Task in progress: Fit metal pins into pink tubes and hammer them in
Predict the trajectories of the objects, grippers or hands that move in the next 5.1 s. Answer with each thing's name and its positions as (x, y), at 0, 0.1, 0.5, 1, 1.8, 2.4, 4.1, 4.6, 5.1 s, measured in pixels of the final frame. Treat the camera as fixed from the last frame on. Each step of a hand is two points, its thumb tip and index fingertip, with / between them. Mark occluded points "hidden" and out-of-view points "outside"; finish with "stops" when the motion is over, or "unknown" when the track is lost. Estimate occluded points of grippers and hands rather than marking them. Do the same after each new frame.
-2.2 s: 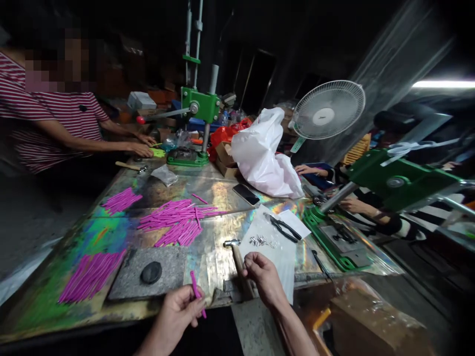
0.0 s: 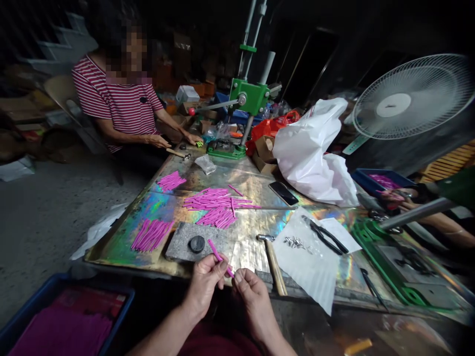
wooden-handled hammer: (272, 259) (272, 259) (272, 259) (271, 256) (259, 246) (249, 216) hidden (268, 251) (267, 250)
pink tube: (220, 258) (219, 258) (190, 240) (182, 235) (194, 240) (194, 241) hidden hidden hidden
left hand: (229, 260)/(228, 265) (228, 259)/(228, 264) (201, 244)/(200, 246) (189, 237)/(190, 240) (194, 240)/(197, 248) (193, 241)/(198, 249) (142, 236)/(144, 241) unknown
right hand: (235, 271)/(239, 287) (234, 271)/(238, 286) (247, 268)/(249, 281) (273, 265)/(274, 269) (264, 260)/(262, 254) (254, 254)/(244, 217) unknown

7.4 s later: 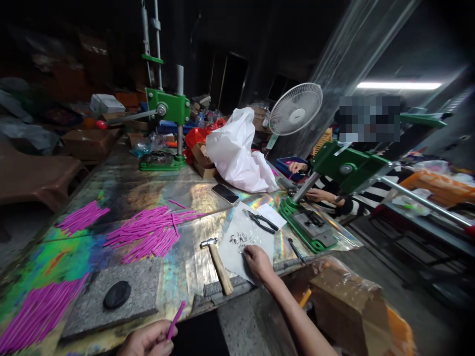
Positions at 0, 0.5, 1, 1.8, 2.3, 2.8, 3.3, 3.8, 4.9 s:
pink tube: hidden hidden (172, 324) (171, 307) (153, 310) (144, 309) (145, 307) (144, 308) (81, 304)
right hand: (245, 252)/(244, 253) (244, 248)/(244, 251) (244, 258)/(245, 259) (177, 308)/(182, 328) (167, 315)/(176, 332) (165, 319)/(168, 339) (167, 316)/(171, 337) (164, 313)/(169, 327) (216, 274)/(220, 267)

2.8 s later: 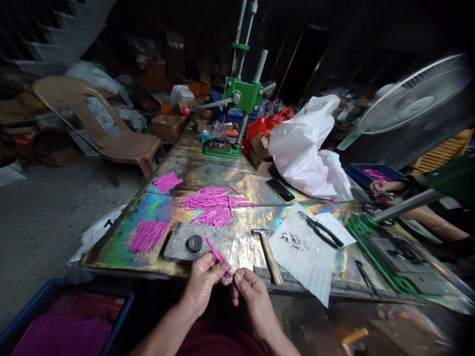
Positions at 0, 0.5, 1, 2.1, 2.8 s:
wooden-handled hammer: (268, 252) (268, 252) (268, 252) (265, 248) (252, 239)
pink tube: (218, 257) (218, 257) (217, 257) (178, 236) (190, 240)
left hand: (229, 262)/(227, 265) (229, 260)/(227, 263) (227, 259)/(226, 263) (187, 240)/(186, 242) (192, 242)/(197, 248)
right hand: (234, 271)/(234, 287) (235, 270)/(236, 286) (233, 266)/(234, 278) (266, 258)/(269, 253) (257, 254)/(258, 251)

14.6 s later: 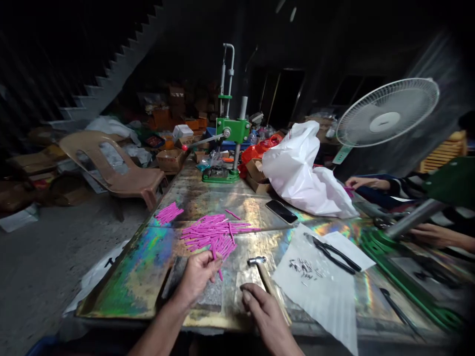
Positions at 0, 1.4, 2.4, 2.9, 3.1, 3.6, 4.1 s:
pink tube: (217, 263) (236, 304) (230, 306) (218, 296) stops
left hand: (224, 259)/(224, 261) (245, 311)/(244, 315) (238, 309)/(240, 321) (228, 297)/(228, 299) (229, 299)/(228, 301) stops
right hand: (244, 292)/(239, 292) (293, 286)/(295, 292) (243, 310)/(250, 331) (239, 311)/(245, 331) (239, 312)/(244, 333) (241, 310)/(243, 331) (235, 305)/(238, 324)

